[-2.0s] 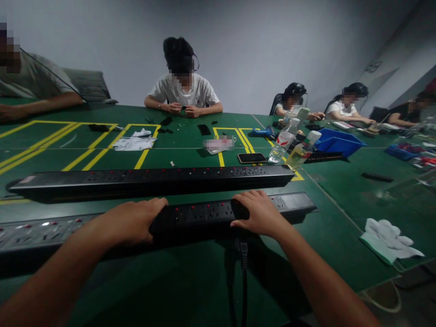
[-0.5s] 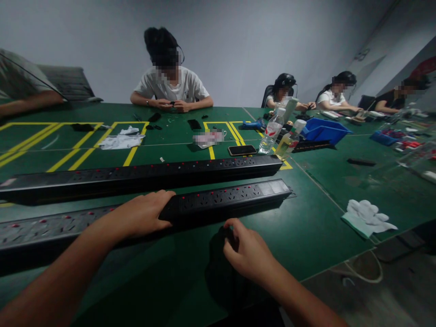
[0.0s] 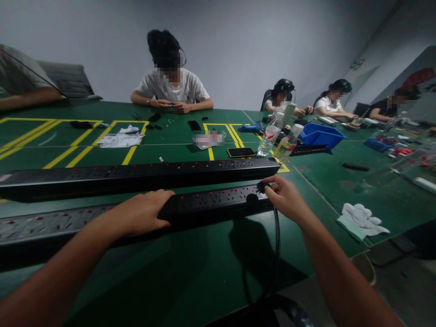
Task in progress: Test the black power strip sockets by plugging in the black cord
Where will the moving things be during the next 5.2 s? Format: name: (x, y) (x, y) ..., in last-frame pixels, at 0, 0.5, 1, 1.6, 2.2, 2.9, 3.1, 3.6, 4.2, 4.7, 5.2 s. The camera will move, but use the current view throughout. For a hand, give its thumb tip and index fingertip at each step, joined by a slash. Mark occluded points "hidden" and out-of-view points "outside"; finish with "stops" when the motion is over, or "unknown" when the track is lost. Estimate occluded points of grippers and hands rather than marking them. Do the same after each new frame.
black cord with plug: (263, 188) (258, 188) (256, 190) (252, 184) stops
left hand: (169, 221)/(176, 198) (170, 221)/(176, 200) (199, 216)/(192, 193) (208, 204)/(208, 182) (239, 199)/(246, 179) stops
right hand: (266, 187)/(262, 182) (255, 187)/(255, 186) (253, 188)/(253, 187) (250, 181)/(250, 180) stops

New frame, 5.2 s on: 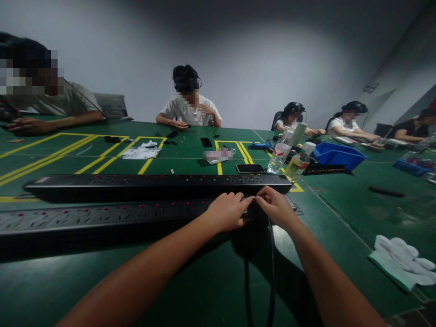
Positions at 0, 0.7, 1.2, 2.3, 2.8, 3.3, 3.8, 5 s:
black cord with plug: (257, 203) (257, 202) (256, 203) (257, 204) (257, 202) (259, 200) (245, 201) (245, 204)
left hand: (247, 219)/(254, 197) (247, 219)/(254, 197) (247, 219)/(254, 197) (247, 219)/(254, 196) (248, 218)/(254, 197) (240, 218)/(247, 197) (236, 219)/(241, 197) (236, 218)/(242, 197)
right hand: (257, 197)/(258, 198) (258, 198)/(258, 198) (257, 197)/(258, 198) (257, 198)/(258, 198) (256, 199)/(257, 198) (257, 195)/(261, 193) (244, 200)/(244, 199) (249, 198)/(245, 199)

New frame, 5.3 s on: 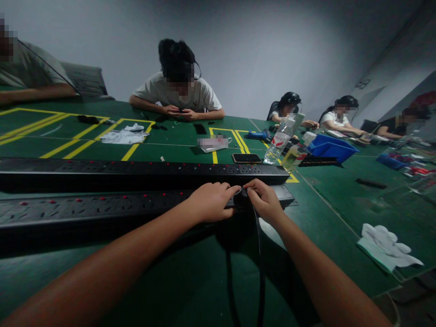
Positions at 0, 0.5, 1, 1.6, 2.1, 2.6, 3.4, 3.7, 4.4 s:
black cord with plug: (243, 194) (244, 194) (242, 195) (236, 190) (228, 192) (229, 194) (229, 194) (236, 179) (209, 196)
left hand: (234, 209)/(240, 187) (234, 210)/(241, 187) (234, 211)/(241, 188) (221, 211)/(228, 189) (219, 211)/(220, 195) (219, 211)/(220, 195) (220, 212)/(223, 194) (221, 212)/(228, 190) (208, 213)/(211, 193)
right hand: (248, 189)/(244, 190) (249, 189)/(244, 190) (244, 193)/(244, 190) (238, 188)/(235, 184) (230, 190)/(231, 190) (230, 191)/(232, 189) (230, 192)/(231, 190) (235, 178)/(236, 176) (216, 188)/(216, 188)

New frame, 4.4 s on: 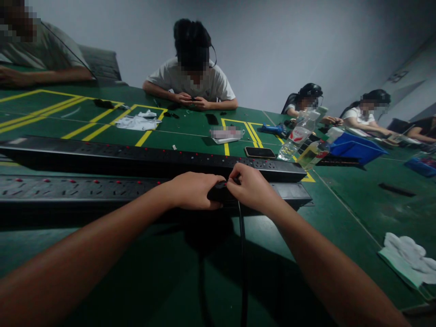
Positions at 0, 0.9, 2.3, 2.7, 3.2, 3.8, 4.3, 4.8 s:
long black power strip: (169, 193) (170, 194) (182, 196) (189, 197) (192, 197) (196, 197) (198, 194) (195, 193)
black cord with plug: (225, 189) (225, 190) (273, 196) (273, 196) (273, 196) (284, 194) (282, 194) (269, 194)
left hand: (220, 206)/(224, 186) (220, 206)/(226, 185) (209, 212)/(218, 183) (213, 212)/(225, 180) (214, 210)/(226, 180) (235, 208)/(245, 183) (265, 207)/(274, 186) (253, 205)/(260, 183)
right hand: (231, 181)/(231, 181) (228, 185)/(230, 185) (260, 207)/(259, 183) (270, 208)/(269, 185) (269, 210)/(269, 184) (291, 183)/(283, 181) (281, 189)/(283, 187) (270, 187)/(271, 186)

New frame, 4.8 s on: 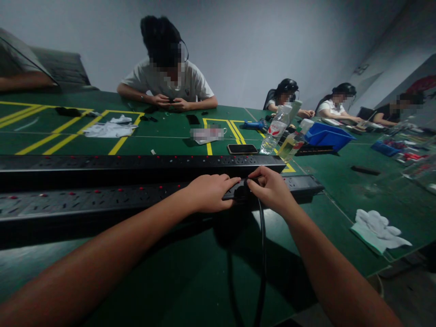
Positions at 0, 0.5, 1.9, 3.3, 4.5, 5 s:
long black power strip: (174, 197) (172, 198) (174, 196) (174, 197) (164, 198) (163, 197)
black cord with plug: (247, 188) (243, 187) (242, 188) (242, 187) (233, 185) (228, 188)
left hand: (234, 201)/(240, 179) (234, 203)/(240, 180) (232, 203)/(240, 180) (232, 202)/(240, 180) (229, 203)/(235, 178) (228, 202)/(229, 184)
right hand: (247, 181)/(249, 180) (242, 183)/(245, 183) (242, 182)/(245, 182) (243, 182)/(245, 182) (233, 181)/(236, 179) (228, 183)/(230, 183)

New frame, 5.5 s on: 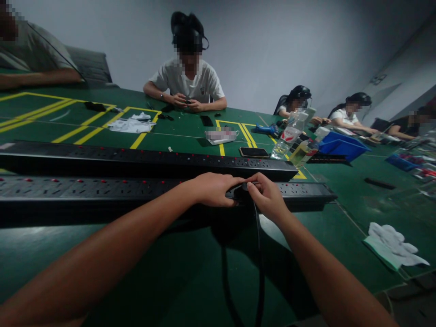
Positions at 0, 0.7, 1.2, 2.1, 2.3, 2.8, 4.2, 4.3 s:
black cord with plug: (245, 190) (244, 190) (244, 189) (243, 189) (243, 189) (238, 187) (231, 188) (231, 188)
left hand: (238, 204)/(246, 181) (238, 204)/(246, 183) (238, 203)/(245, 183) (237, 203)/(245, 183) (238, 203)/(244, 185) (227, 204)/(234, 182) stops
right hand: (248, 184)/(246, 185) (248, 184)/(247, 185) (249, 184)/(246, 185) (244, 186)/(247, 184) (245, 185)/(248, 185) (239, 182)/(241, 181) (232, 184)/(233, 184) (233, 184)/(233, 184)

